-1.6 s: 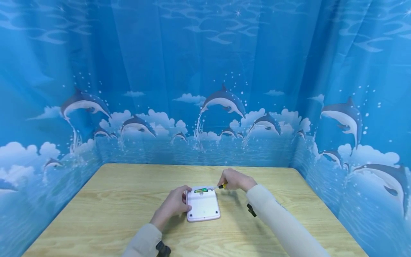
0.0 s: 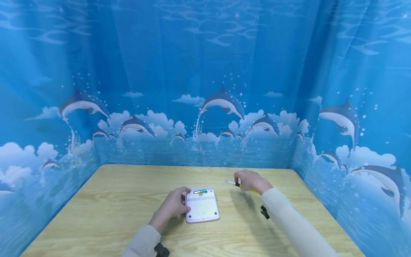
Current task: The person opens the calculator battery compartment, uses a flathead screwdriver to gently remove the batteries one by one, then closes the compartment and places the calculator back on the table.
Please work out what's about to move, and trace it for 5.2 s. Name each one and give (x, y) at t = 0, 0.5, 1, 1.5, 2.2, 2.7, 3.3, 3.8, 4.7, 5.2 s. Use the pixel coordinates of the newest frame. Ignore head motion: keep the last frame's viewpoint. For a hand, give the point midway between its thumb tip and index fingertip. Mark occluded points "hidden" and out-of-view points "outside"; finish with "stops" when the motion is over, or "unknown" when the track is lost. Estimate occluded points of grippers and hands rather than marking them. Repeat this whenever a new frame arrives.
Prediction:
yellow-handled screwdriver: (241, 186) (261, 189) (271, 196) (276, 199) (276, 201) (275, 197) stops
right hand: (240, 187) (256, 188) (269, 192) (272, 193) (269, 187) (269, 189) (251, 183) (237, 184) (227, 189) (220, 189)

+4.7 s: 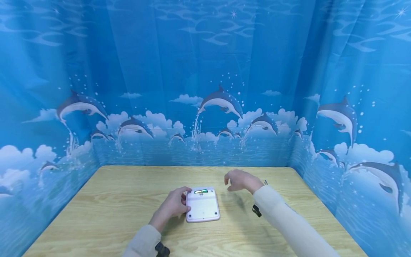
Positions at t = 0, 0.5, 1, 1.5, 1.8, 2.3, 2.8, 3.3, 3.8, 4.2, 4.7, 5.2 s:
right hand: (226, 189) (219, 188) (210, 189) (206, 191) (204, 191) (201, 193) (201, 193) (200, 194) (198, 191) (198, 190) (201, 191) (206, 191)

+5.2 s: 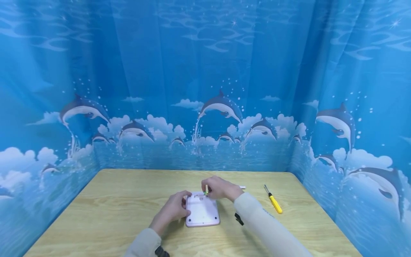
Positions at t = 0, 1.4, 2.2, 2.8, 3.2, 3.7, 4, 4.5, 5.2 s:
green battery: (207, 190) (212, 190) (219, 189) (225, 190) (229, 190) (235, 192) (237, 192) (242, 192) (249, 193)
right hand: (206, 195) (211, 196) (219, 194) (225, 195) (230, 196) (236, 198) (238, 197) (243, 198) (250, 198)

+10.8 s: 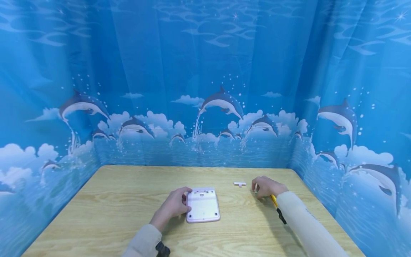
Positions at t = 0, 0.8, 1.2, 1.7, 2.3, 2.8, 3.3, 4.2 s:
right hand: (255, 195) (251, 189) (249, 188) (245, 189) (240, 187) stops

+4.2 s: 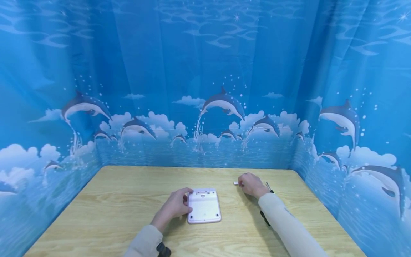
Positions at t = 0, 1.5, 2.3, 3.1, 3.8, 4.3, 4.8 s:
white battery cover: (238, 183) (232, 183) (224, 183) (216, 183) (209, 186) (206, 189) (203, 191)
right hand: (242, 188) (237, 187) (228, 189) (217, 187) (209, 189) (205, 192) (203, 194)

